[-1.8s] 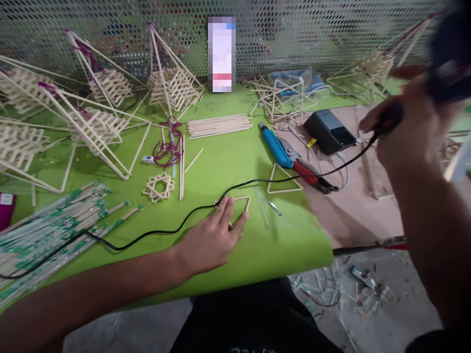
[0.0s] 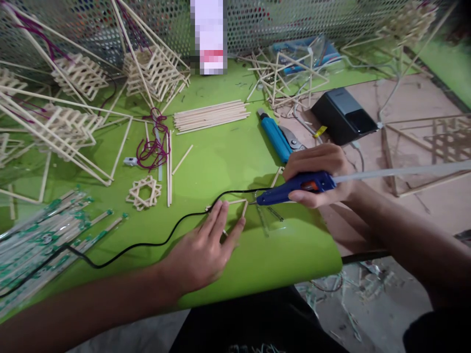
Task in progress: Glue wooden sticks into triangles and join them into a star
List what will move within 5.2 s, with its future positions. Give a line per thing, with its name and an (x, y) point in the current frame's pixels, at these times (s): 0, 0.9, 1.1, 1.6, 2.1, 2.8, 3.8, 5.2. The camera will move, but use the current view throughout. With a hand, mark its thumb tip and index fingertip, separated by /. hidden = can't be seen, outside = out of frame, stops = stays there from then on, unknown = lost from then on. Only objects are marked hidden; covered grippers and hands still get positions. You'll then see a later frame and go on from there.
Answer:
blue hot glue gun: (298, 186) (293, 184) (293, 185) (293, 190) (292, 193) (295, 193) (293, 192) (276, 178)
right hand: (284, 195)/(288, 186) (278, 190)/(288, 183) (278, 189)/(288, 184) (279, 198)/(287, 190) (278, 200)/(287, 191) (280, 200)/(287, 191) (279, 201)/(286, 190) (265, 200)/(268, 179)

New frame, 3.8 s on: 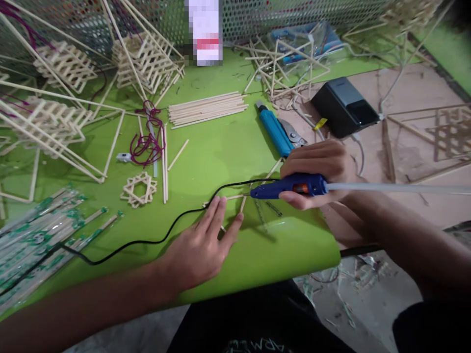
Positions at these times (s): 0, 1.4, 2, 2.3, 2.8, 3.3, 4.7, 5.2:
blue hot glue gun: (292, 186) (274, 173) (220, 171) (212, 179) (188, 171) (205, 176) (204, 180) (210, 174)
right hand: (278, 196)/(285, 185) (263, 195)/(266, 173) (213, 188)/(220, 175) (208, 196)/(213, 182) (184, 189)/(190, 175) (203, 203)/(221, 182) (198, 203)/(214, 191) unknown

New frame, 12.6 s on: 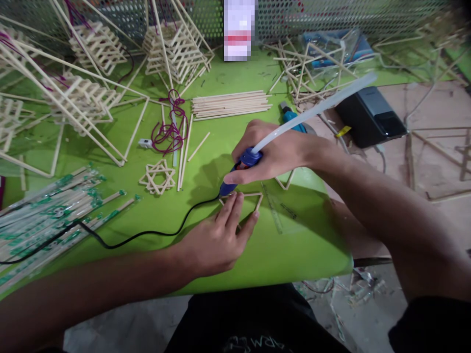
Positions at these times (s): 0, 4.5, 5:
right hand: (227, 180)/(260, 169) (232, 178)/(250, 167) unknown

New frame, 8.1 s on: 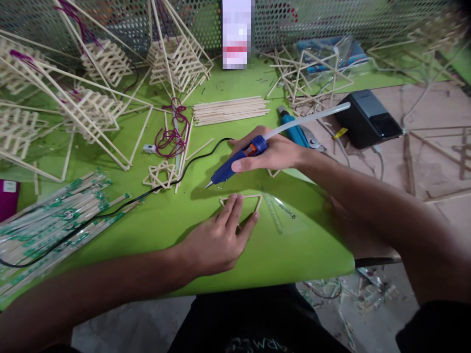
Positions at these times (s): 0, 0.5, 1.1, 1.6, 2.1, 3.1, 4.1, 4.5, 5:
blue hot glue gun: hidden (234, 154) (229, 174) (222, 165) (222, 163) (222, 160) stops

